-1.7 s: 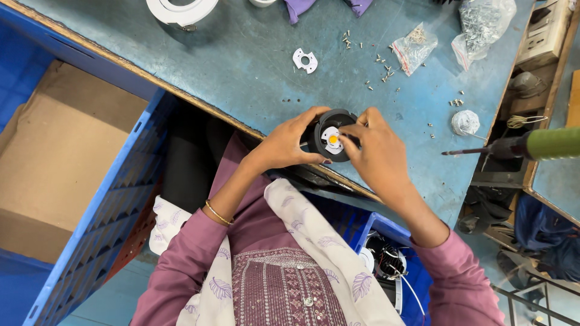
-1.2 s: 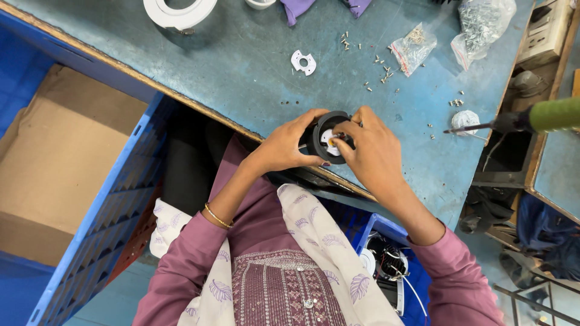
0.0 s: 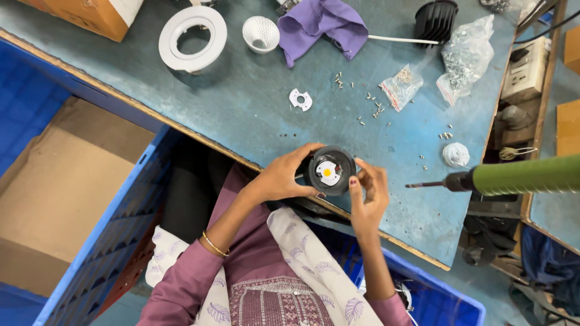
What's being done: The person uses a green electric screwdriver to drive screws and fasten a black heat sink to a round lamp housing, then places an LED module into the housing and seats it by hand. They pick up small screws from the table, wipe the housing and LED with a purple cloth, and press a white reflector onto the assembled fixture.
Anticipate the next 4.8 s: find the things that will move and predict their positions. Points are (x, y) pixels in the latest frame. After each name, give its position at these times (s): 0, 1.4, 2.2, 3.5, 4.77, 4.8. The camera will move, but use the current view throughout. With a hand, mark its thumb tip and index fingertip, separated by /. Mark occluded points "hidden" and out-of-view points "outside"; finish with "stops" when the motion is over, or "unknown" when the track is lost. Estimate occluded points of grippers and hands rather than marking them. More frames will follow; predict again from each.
black round lamp housing with LED and white cable: (330, 170) (327, 172) (328, 157) (325, 162) (328, 176) (329, 177)
left hand: (319, 195)/(323, 147) (315, 196)/(321, 149) (316, 185)/(314, 138) (309, 185)/(312, 142) (321, 172)/(323, 165) (321, 173)/(322, 166)
right hand: (352, 178)/(355, 162) (344, 185)/(346, 165) outside (361, 123)/(373, 95) (315, 196)/(335, 161) (315, 196)/(336, 161)

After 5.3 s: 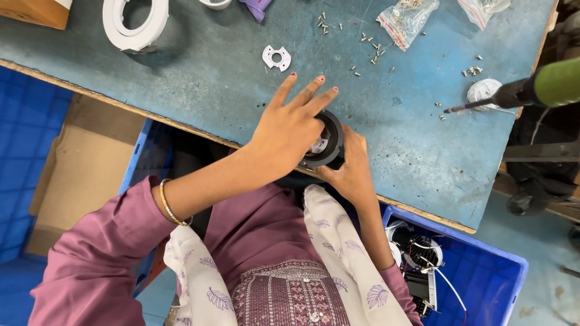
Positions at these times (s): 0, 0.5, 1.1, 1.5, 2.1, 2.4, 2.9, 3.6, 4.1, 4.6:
black round lamp housing with LED and white cable: (323, 140) (323, 141) (321, 140) (320, 140) (324, 146) (325, 146) (326, 144) (335, 149) (327, 152) (320, 152)
left hand: (310, 139)/(309, 136) (304, 145)/(315, 119) (302, 137)/(309, 128) (304, 136)/(307, 129) (307, 140)/(317, 128) (311, 139)/(321, 126) (307, 139)/(313, 128) (312, 151)/(314, 140) (306, 146)/(309, 135) (300, 142)/(311, 130)
right hand: (313, 167)/(335, 121) (313, 163)/(332, 119) (313, 167)/(330, 120) (312, 167)/(329, 120) (307, 170)/(333, 123) (309, 169)/(335, 123) (311, 170)/(334, 124) (320, 214)/(333, 162) (311, 199)/(328, 157) (296, 176)/(331, 130)

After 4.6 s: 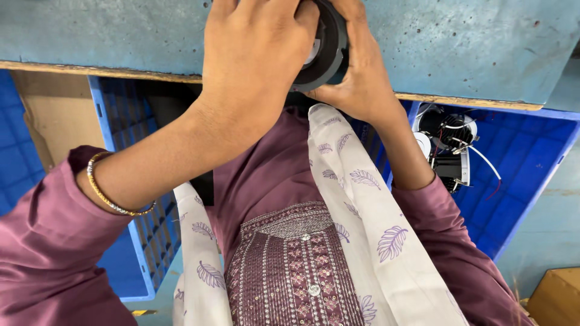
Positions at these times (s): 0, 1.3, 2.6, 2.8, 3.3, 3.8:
black round lamp housing with LED and white cable: (321, 45) (321, 50) (320, 47) (323, 43) (318, 34) (320, 28)
right hand: (296, 87)/(330, 3) (298, 87)/(335, 8) (302, 85)/(333, 7) (304, 81)/outside (351, 61)/(354, 1) outside

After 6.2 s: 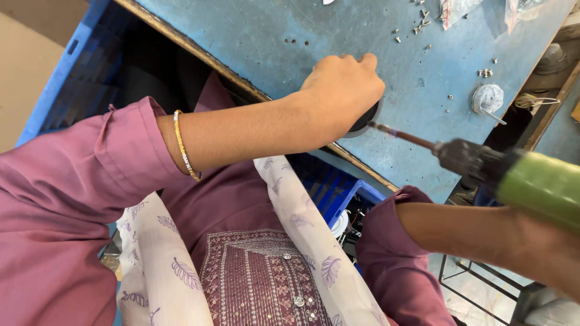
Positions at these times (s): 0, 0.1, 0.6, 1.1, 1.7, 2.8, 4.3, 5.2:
black round lamp housing with LED and white cable: (364, 118) (363, 119) (366, 120) (364, 120) (365, 119) (365, 119) (346, 106) (337, 92)
green electric screwdriver: hidden (511, 170) (498, 154) (492, 156) (479, 158) (477, 155) (550, 133) (567, 102)
left hand: (330, 112)/(348, 93) (335, 112)/(350, 93) (337, 115)/(354, 95) (334, 110)/(355, 91) (334, 112)/(354, 92) (334, 112)/(354, 94) (341, 146)/(347, 68) (320, 126)/(343, 61)

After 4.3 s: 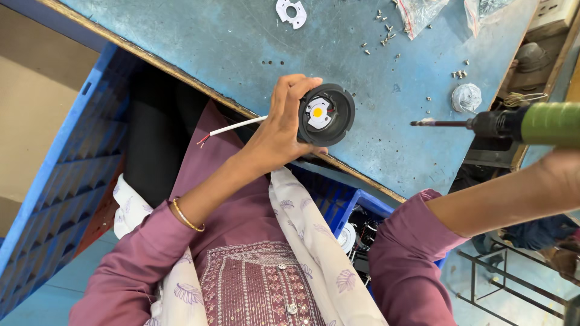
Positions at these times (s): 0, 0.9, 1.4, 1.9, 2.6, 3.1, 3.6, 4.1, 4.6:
black round lamp housing with LED and white cable: (324, 114) (317, 104) (322, 104) (325, 103) (326, 104) (327, 104) (329, 104) (332, 102) (335, 103)
green electric screwdriver: (539, 123) (545, 91) (545, 91) (545, 91) (568, 119) (555, 109) (547, 87) (494, 91) (483, 74)
left hand: (327, 153)/(318, 79) (305, 137)/(318, 76) (311, 135)/(321, 73) (313, 134)/(324, 73) (312, 136)/(326, 73) (314, 135)/(326, 71) (314, 135)/(327, 71) (323, 130)/(332, 68) (322, 132)/(333, 67)
right hand: (577, 139)/outside (433, 114)/(438, 112) (427, 116)/(430, 111) (433, 118)/(433, 112) (440, 141)/(440, 137) (326, 103)/(318, 89) outside (556, 84)/(516, 75) (490, 55)/(487, 38)

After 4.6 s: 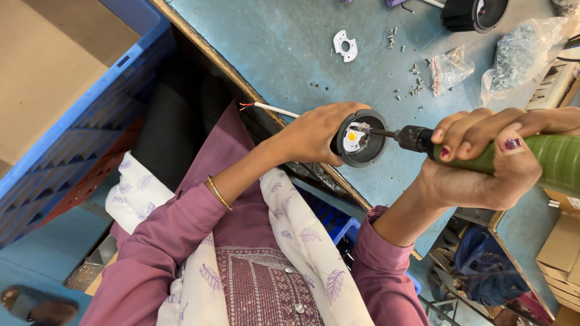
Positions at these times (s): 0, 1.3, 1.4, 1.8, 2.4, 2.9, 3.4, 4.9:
black round lamp housing with LED and white cable: (361, 139) (357, 136) (357, 136) (356, 136) (357, 139) (355, 139) (344, 139) (338, 137)
green electric screwdriver: (507, 154) (515, 162) (526, 172) (514, 193) (504, 199) (508, 211) outside outside
left hand: (342, 161)/(368, 108) (341, 158)/(363, 106) (340, 158)/(362, 107) (339, 159)/(361, 106) (344, 163)/(363, 110) (345, 161)/(362, 112) (330, 161)/(348, 106) (125, 142)/(109, 142)
right hand: (515, 141)/(515, 126) (483, 125)/(516, 118) (512, 142)/(565, 118) (507, 165)/(511, 162) (493, 185)/(513, 180) (475, 179)/(499, 176) outside (358, 142)/(355, 127)

